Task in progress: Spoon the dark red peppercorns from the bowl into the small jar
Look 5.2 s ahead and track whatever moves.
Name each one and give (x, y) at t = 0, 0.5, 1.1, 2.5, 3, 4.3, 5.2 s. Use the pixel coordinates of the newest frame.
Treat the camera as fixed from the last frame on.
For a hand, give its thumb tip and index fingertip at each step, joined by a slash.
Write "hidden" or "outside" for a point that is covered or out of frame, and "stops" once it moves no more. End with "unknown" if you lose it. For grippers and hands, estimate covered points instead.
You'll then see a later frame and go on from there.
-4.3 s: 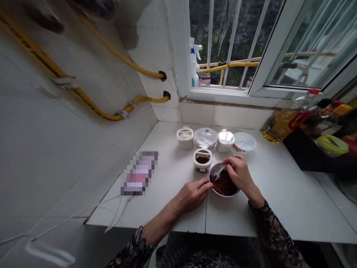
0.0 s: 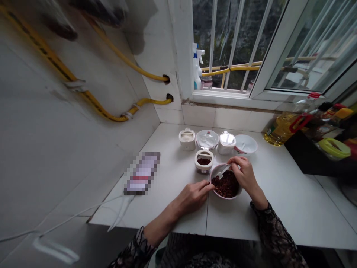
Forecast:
small white plastic spoon: (224, 172) (223, 172) (218, 159) (223, 170) (219, 160) (224, 172) (225, 167)

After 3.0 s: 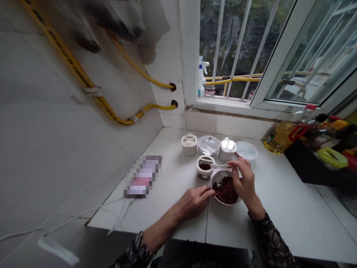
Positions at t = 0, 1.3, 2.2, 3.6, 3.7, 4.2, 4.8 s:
small white plastic spoon: (220, 166) (224, 178) (226, 173) (219, 162) (214, 165) (224, 176) (223, 178)
right hand: (233, 168)/(226, 166) (233, 170)/(229, 171) (236, 167)/(231, 170) (231, 163)/(226, 161) (225, 168)/(218, 166) (232, 171)/(227, 174) (233, 171)/(229, 172)

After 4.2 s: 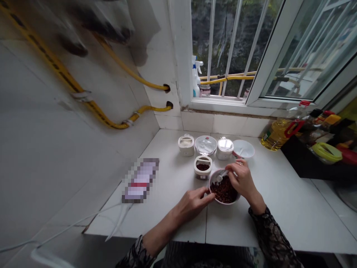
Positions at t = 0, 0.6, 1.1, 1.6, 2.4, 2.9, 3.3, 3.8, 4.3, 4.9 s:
small white plastic spoon: (223, 176) (221, 177) (223, 173) (213, 166) (221, 180) (222, 178) (222, 180) (214, 165) (220, 171) (219, 180)
right hand: (230, 170)/(225, 173) (231, 169)/(227, 171) (231, 166)/(228, 166) (226, 167)/(219, 167) (230, 171)/(224, 173) (231, 170)/(227, 171) (230, 170)/(227, 172) (227, 160)/(224, 160) (232, 166)/(226, 168) (229, 171)/(224, 174)

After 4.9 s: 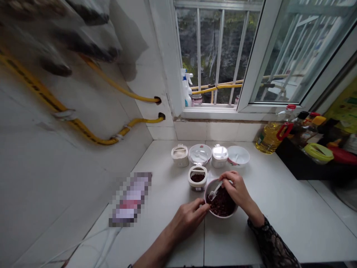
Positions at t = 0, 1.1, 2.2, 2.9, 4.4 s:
small white plastic spoon: (216, 191) (219, 188) (213, 175) (219, 186) (214, 192)
right hand: (225, 179)/(220, 183) (228, 177)/(223, 181) (224, 170)/(222, 170) (225, 179)/(221, 182) (223, 182)/(218, 186)

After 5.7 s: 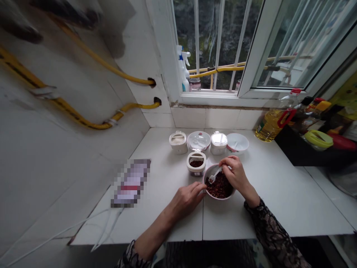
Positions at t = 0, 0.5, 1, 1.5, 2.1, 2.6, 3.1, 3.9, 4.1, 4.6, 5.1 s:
small white plastic spoon: (215, 175) (216, 174) (213, 160) (218, 166) (215, 175) (217, 173) (216, 174) (215, 175) (216, 171) (211, 161) (216, 173)
right hand: (224, 165)/(219, 169) (225, 164)/(221, 168) (226, 156)/(222, 156) (230, 159)/(224, 160) (223, 165)/(218, 169) (226, 163)/(221, 166) (226, 164)/(221, 167) (225, 164)/(221, 167) (225, 161)/(222, 162) (225, 160)/(219, 159) (222, 166)/(217, 169)

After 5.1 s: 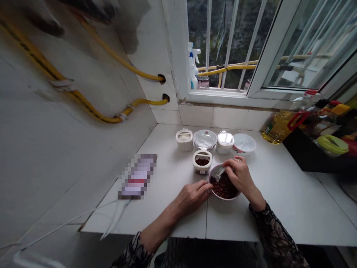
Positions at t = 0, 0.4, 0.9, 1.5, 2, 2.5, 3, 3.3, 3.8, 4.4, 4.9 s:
small white plastic spoon: (221, 173) (222, 171) (223, 172) (223, 172) (222, 171) (210, 162) (222, 172) (221, 173) stops
right hand: (228, 166)/(222, 170) (233, 163)/(228, 165) (233, 163)/(227, 165) (233, 163)/(228, 166) (233, 162)/(229, 164) (223, 165)/(215, 165) (227, 166)/(222, 169) stops

